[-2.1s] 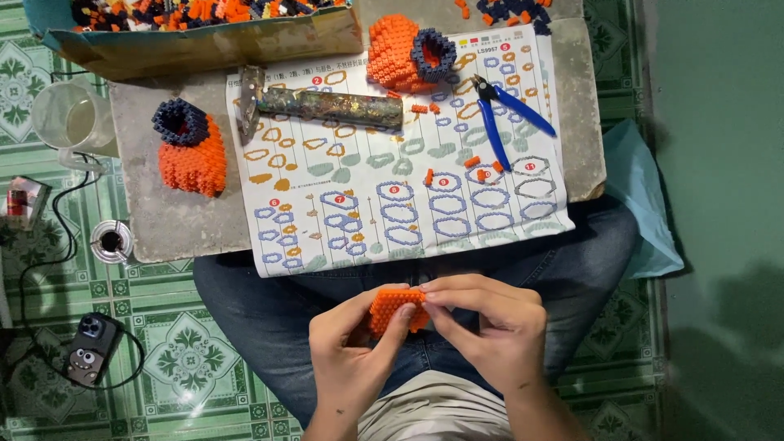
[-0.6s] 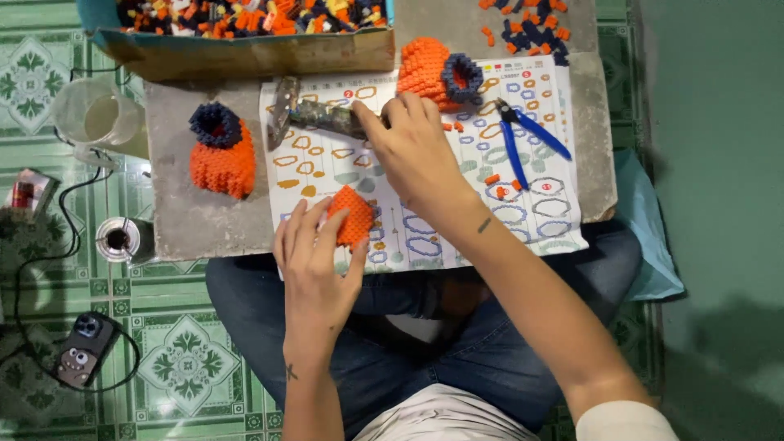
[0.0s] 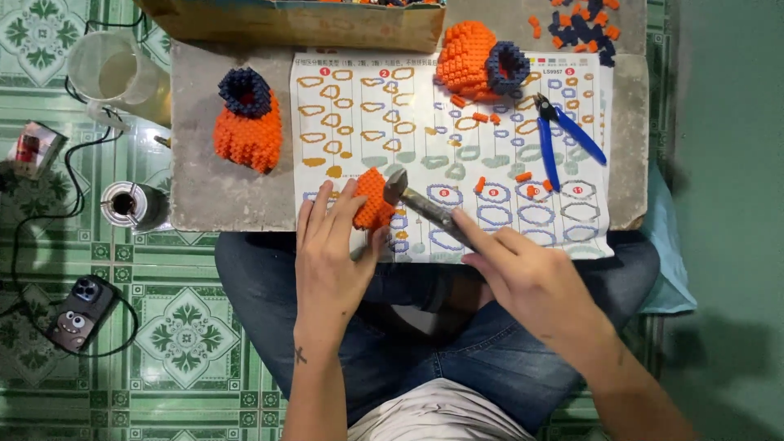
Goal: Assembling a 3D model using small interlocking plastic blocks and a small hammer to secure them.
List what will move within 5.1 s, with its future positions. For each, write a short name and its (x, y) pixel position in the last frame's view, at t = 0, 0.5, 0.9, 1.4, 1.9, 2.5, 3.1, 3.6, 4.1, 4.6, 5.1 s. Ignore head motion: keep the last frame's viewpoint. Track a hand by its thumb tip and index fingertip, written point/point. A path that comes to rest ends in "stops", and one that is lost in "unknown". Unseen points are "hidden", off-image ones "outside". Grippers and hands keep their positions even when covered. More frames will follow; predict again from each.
small worn hammer: (435, 213) (437, 210) (452, 202) (461, 157) (427, 114) (426, 112) (432, 126) stops
right hand: (472, 261)/(455, 211) (473, 256)/(461, 211) (488, 245)/(477, 202) (501, 209)/(476, 166) (468, 178)/(453, 122) (466, 179)/(456, 132) (410, 232)/(397, 202) (410, 243)/(392, 214) stops

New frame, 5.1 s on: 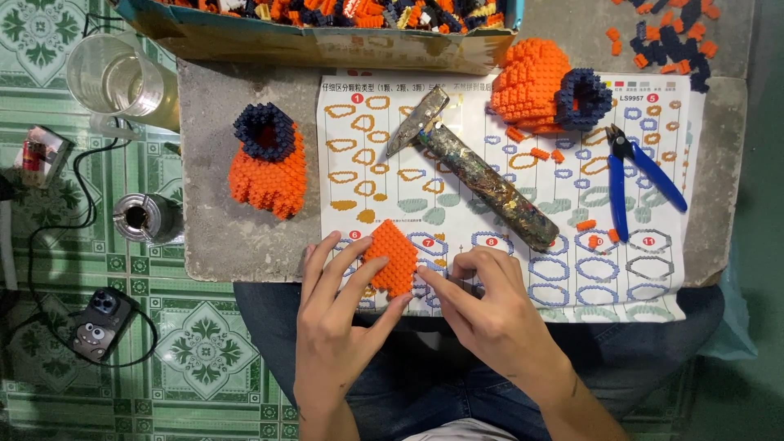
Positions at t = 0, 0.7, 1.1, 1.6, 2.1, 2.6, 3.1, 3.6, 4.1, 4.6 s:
flat orange block panel: (391, 258) (391, 257) (391, 256) (391, 256) (391, 256) (392, 257) (393, 260) (393, 260) (394, 261) (410, 262)
small worn hammer: (470, 170) (470, 170) (470, 170) (470, 170) (470, 170) (470, 170) (470, 170) (470, 170) (470, 170) (428, 162)
left hand: (406, 301)/(386, 262) (407, 299)/(386, 260) (407, 298)/(386, 261) (404, 296)/(384, 258) (405, 295)/(385, 259) (403, 296)/(387, 259) (403, 299)/(388, 260) (402, 299)/(389, 260) (403, 299)/(388, 261) (427, 298)/(402, 264)
right hand: (443, 297)/(421, 275) (442, 293)/(420, 271) (441, 295)/(423, 273) (440, 297)/(418, 275) (440, 298)/(418, 276) (442, 286)/(420, 264) (443, 279)/(422, 252) (441, 284)/(419, 259) (448, 283)/(428, 257) (469, 235)/(456, 199)

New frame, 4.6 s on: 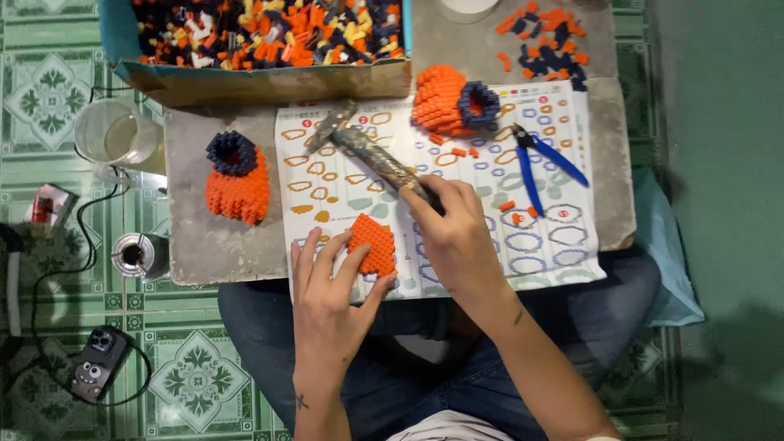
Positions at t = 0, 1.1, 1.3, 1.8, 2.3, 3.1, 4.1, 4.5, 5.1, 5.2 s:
flat orange block panel: (372, 245) (377, 228) stops
small orange block: (459, 152) hidden hidden hidden (477, 243) (469, 249) stops
small orange block: (436, 140) hidden hidden hidden (451, 225) (458, 241) stops
left hand: (391, 279)/(366, 249) (424, 146)/(429, 148) (428, 137)/(429, 143) (477, 230)/(484, 210) (453, 244)/(456, 226) (457, 262)/(459, 242) stops
right hand: (420, 219)/(403, 187) (509, 198)/(501, 186) (508, 197)/(499, 188) (496, 228)/(508, 221) (475, 253)/(487, 242) (472, 262)/(480, 248) stops

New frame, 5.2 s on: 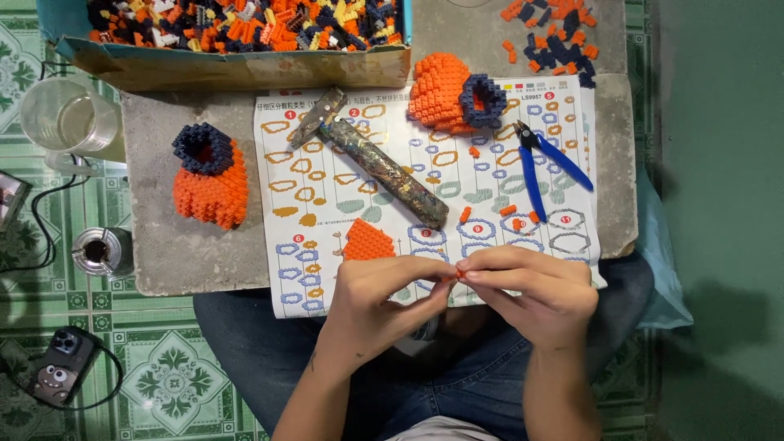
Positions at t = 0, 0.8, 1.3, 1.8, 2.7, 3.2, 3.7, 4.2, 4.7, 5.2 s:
flat orange block panel: (368, 243) (368, 243) (368, 243) (403, 296) (419, 312) (418, 313) (416, 312) (372, 278) (365, 251) (359, 240)
small worn hammer: (370, 159) (370, 159) (370, 159) (370, 159) (370, 159) (370, 159) (370, 159) (370, 159) (364, 150) (398, 210)
small orange block: (462, 274) (457, 341) (456, 306) (453, 281) hidden hidden hidden hidden hidden hidden
small orange block: (457, 274) (449, 341) hidden hidden hidden hidden hidden hidden hidden hidden
left hand: (447, 295)/(452, 271) (456, 356)/(452, 340) (395, 314)/(385, 281) (421, 293)/(402, 264) (440, 313)/(435, 284) (442, 314)/(441, 287) (442, 316)/(440, 286) (386, 272)/(365, 245) (384, 271)/(359, 243) (377, 260)/(349, 231)
right hand: (465, 287)/(472, 277) (469, 357)/(465, 348) (444, 316)/(440, 301) (451, 289)/(447, 275) (447, 299)/(443, 285) (446, 301)/(441, 286) (442, 295)/(440, 281) (456, 246)/(456, 225) (406, 209)/(403, 157) (434, 242)/(409, 196)

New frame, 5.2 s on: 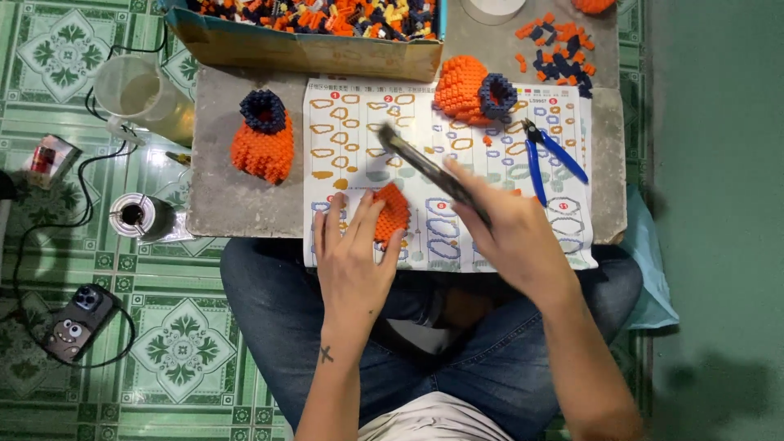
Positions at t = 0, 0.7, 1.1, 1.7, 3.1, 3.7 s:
small worn hammer: (431, 172) (438, 214) (435, 214) (439, 179) (430, 164) (429, 160)
left hand: (404, 229)/(382, 202) (403, 231)/(385, 201) (403, 231)/(385, 200) (406, 231)/(387, 201) outside outside
right hand: (458, 207)/(441, 162) (472, 258)/(457, 223) (469, 254)/(453, 219) (463, 218)/(446, 191) (446, 245)/(438, 204) (447, 243)/(439, 203)

